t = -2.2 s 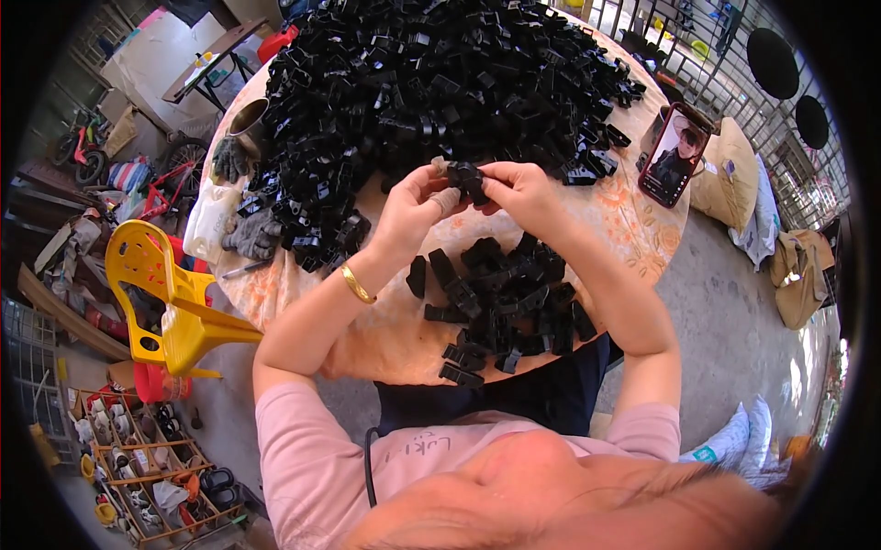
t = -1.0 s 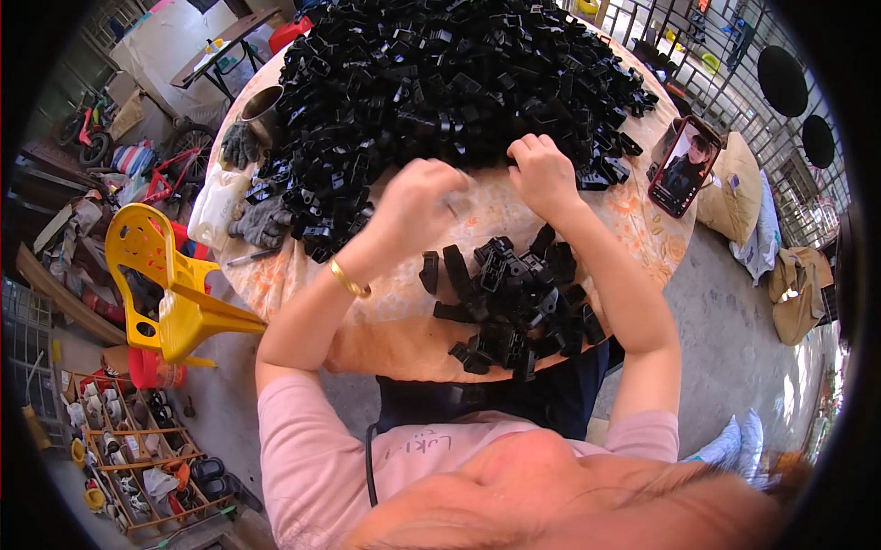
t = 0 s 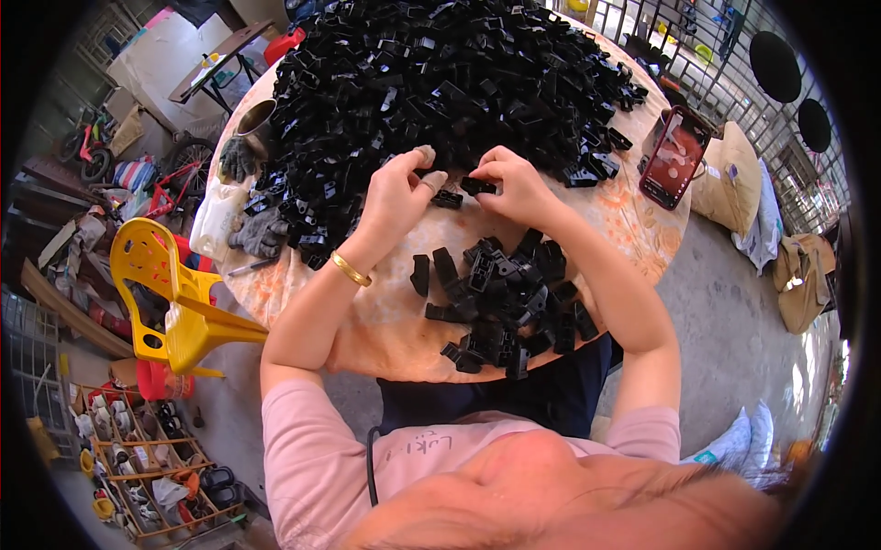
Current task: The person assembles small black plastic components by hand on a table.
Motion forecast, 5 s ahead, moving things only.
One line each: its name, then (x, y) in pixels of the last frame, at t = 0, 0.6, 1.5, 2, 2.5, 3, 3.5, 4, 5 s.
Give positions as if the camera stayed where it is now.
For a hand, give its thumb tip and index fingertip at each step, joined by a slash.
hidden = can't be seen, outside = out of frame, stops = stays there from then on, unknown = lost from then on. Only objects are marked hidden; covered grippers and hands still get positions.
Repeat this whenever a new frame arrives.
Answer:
black plastic clip housing: (478, 186) (482, 167) (448, 183) hidden hidden hidden hidden hidden hidden
black plastic clip insert: (423, 173) (423, 173) (439, 182) hidden hidden hidden hidden hidden hidden
black plastic clip housing: (446, 199) (446, 199) (449, 199) (451, 199) (458, 170) (461, 172) (453, 179) (459, 198) hidden
black plastic clip insert: hidden hidden hidden hidden (428, 169) (448, 169) (444, 177) (455, 191) hidden
left hand: (440, 179)/(433, 158) (441, 174)/(437, 154) (462, 185)/(459, 161) (510, 314)/(531, 274) (429, 181)/(430, 157) (450, 180)/(454, 161) (459, 187)/(459, 163) (471, 211)/(473, 182) (456, 136)/(467, 120)
right hand: (483, 199)/(476, 180) (483, 182)/(481, 161) (461, 203)/(456, 163) (454, 209)/(444, 185) (467, 188)/(460, 160) (467, 183)/(464, 158) (457, 202)/(457, 169) (480, 218)/(458, 174) (487, 208)/(481, 189)

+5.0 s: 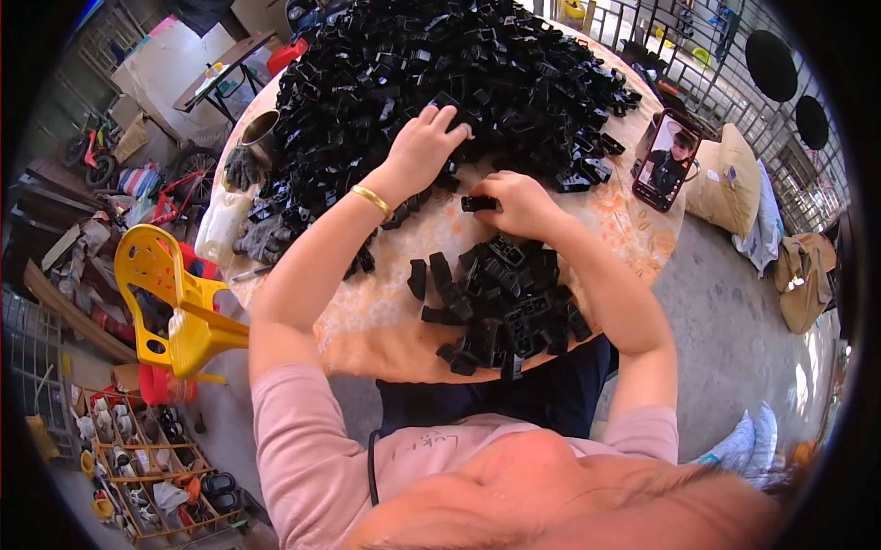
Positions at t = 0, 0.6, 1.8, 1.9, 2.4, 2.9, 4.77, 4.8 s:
black plastic clip housing: (479, 203) (470, 170) (460, 194) (455, 197) hidden hidden hidden hidden
black plastic clip insert: hidden (452, 174) (450, 190) (446, 193) hidden hidden hidden hidden
black plastic clip housing: hidden hidden hidden hidden (480, 204) (475, 178) hidden hidden
left hand: (450, 146)/(461, 130) (457, 190)/(454, 169) (460, 200)/(463, 162) (460, 203)/(463, 163) (490, 298)/(516, 251) (450, 141)/(438, 122) (471, 214)/(473, 201) (462, 199)/(463, 186)
right hand: (481, 215)/(476, 197) (473, 177)/(471, 161) (473, 211)/(455, 172) (471, 215)/(452, 183) (480, 213)/(476, 192) (476, 186)/(470, 176) (498, 184)/(499, 167) (497, 183)/(500, 169)

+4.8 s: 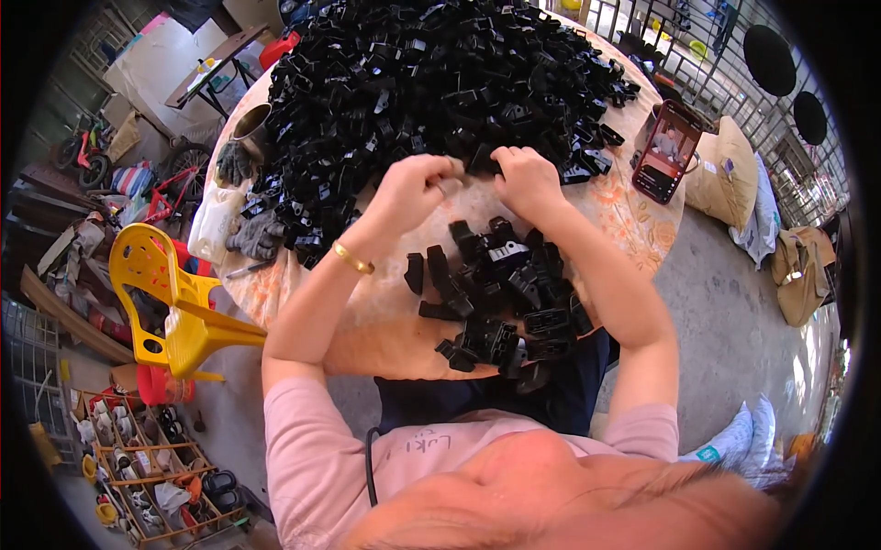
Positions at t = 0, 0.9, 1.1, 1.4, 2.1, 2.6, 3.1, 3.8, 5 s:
black plastic clip housing: (485, 162) (467, 162) (468, 159) (466, 159) (448, 176) hidden hidden hidden hidden
black plastic clip insert: hidden (450, 155) (452, 157) (453, 157) (443, 177) hidden hidden hidden hidden
black plastic clip housing: hidden hidden hidden hidden (536, 135) (507, 159) (474, 178) (466, 169) hidden
left hand: (462, 191)/(463, 178) (457, 168)/(449, 144) (457, 172)/(454, 142) (454, 171)/(453, 142) (467, 189)/(472, 167) (444, 188)/(457, 169) (458, 172)/(462, 161) (456, 178)/(461, 161) (404, 171)/(423, 154)
right hand: (497, 174)/(499, 161) (474, 174)/(469, 151) (475, 169)/(473, 142) (471, 174)/(472, 145) (524, 150)/(538, 122) (511, 169)/(508, 139) (478, 191)/(473, 161) (476, 183)/(470, 152) (497, 172)/(499, 160)

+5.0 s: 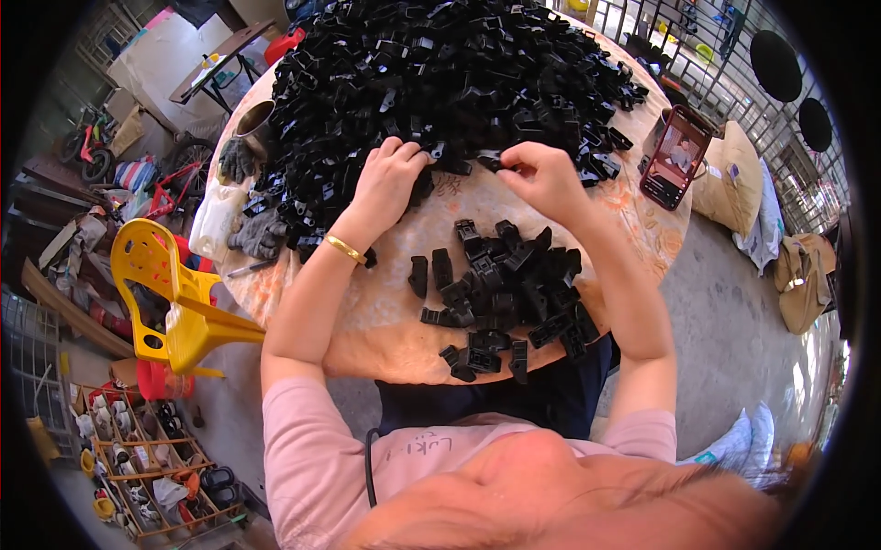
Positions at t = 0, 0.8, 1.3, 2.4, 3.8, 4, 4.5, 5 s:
black plastic clip housing: (491, 162) (468, 172) (469, 166) (467, 185) hidden hidden hidden hidden
black plastic clip insert: (421, 181) (453, 190) (459, 168) (459, 180) hidden hidden hidden hidden
black plastic clip housing: hidden hidden hidden hidden (497, 184) (479, 158) (469, 164) (466, 166)
black plastic clip insert: hidden hidden hidden hidden (434, 164) (446, 165) (457, 166) (454, 163)
left hand: (407, 172)/(427, 154) (444, 164)/(453, 152) (459, 183)/(465, 159) (470, 196)/(473, 166) (432, 163)/(440, 154) (443, 163)/(450, 150) (451, 174)/(459, 153) (456, 179)/(459, 153)
right hand: (502, 174)/(504, 162) (484, 186)/(486, 174) (484, 182)/(487, 169) (485, 203)/(477, 154) (487, 194)/(499, 172) (486, 179)/(489, 150) (476, 181)/(479, 154) (473, 187)/(479, 155)

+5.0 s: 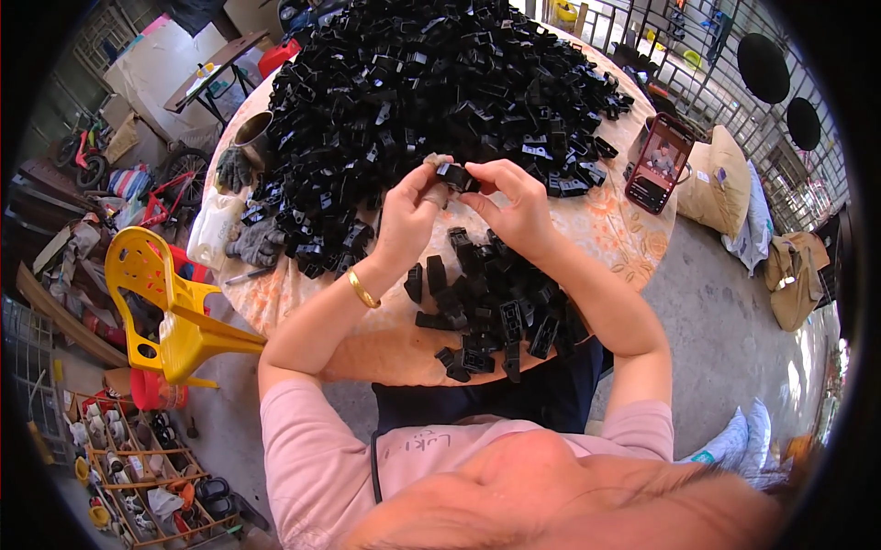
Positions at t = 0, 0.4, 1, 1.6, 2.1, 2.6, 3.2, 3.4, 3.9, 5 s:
black plastic clip housing: hidden hidden (496, 173) (467, 176) (463, 185) (470, 214) hidden hidden hidden hidden
black plastic clip insert: hidden hidden (444, 194) (455, 182) (455, 181) (466, 212) hidden hidden hidden hidden
black plastic clip housing: hidden hidden hidden hidden hidden hidden hidden (488, 174) (489, 169) (506, 164)
black plastic clip part: hidden hidden hidden hidden hidden hidden hidden (433, 205) (463, 196) (459, 189)
left hand: (450, 189)/(452, 164) (449, 195)/(451, 166) (437, 209)/(447, 192) (448, 182)/(460, 169) (453, 189)/(453, 170) (477, 237)/(485, 197) (390, 222)/(396, 200) (429, 214)/(440, 195) (455, 189)/(456, 188) (422, 165)/(427, 156)
right hand: (466, 196)/(471, 165) (463, 209)/(468, 150) (502, 168)/(502, 157) (482, 167)/(471, 166) (477, 187)/(479, 182) (509, 172)/(511, 148) (504, 178)/(484, 152) (498, 183)/(479, 148) (490, 176)/(480, 149) (499, 162)/(498, 152)

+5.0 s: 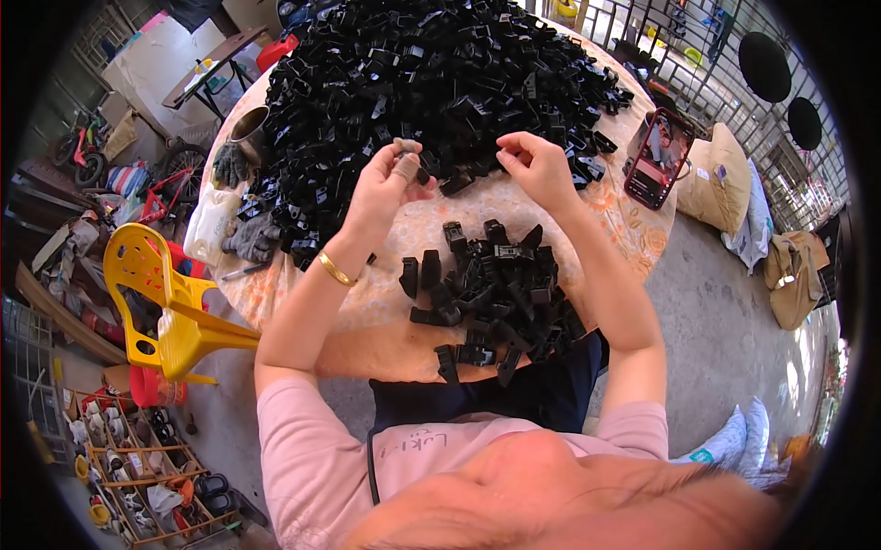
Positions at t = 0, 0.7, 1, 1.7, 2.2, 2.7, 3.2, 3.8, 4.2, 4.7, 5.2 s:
black plastic clip housing: (504, 158) (447, 172) (452, 183) hidden hidden hidden hidden hidden hidden hidden hidden
black plastic clip insert: (418, 172) (437, 170) (441, 177) hidden hidden hidden hidden hidden hidden hidden hidden
black plastic clip housing: hidden hidden hidden (501, 173) (492, 200) (455, 174) (459, 187) hidden hidden hidden hidden
black plastic clip housing: hidden hidden hidden hidden hidden hidden hidden (513, 178) (491, 189) (482, 198) (476, 166)
left hand: (418, 158)/(424, 150) (443, 183)/(442, 160) (452, 187)/(449, 161) (452, 218)/(473, 192) (443, 185)/(447, 161) (451, 189)/(450, 163) (458, 193)/(441, 149) (496, 318)/(531, 257) (354, 268)/(315, 204) (430, 219)/(402, 159) (452, 198)/(458, 180)
right hand: (496, 156)/(496, 146) (457, 188)/(457, 157) (448, 200)/(452, 165) (500, 187)/(503, 166) (505, 204)/(486, 186) (464, 189)/(465, 166) (452, 209)/(461, 159) (525, 186)/(511, 166) (494, 196)/(488, 175) (492, 204)/(483, 186) (483, 181)/(485, 164)

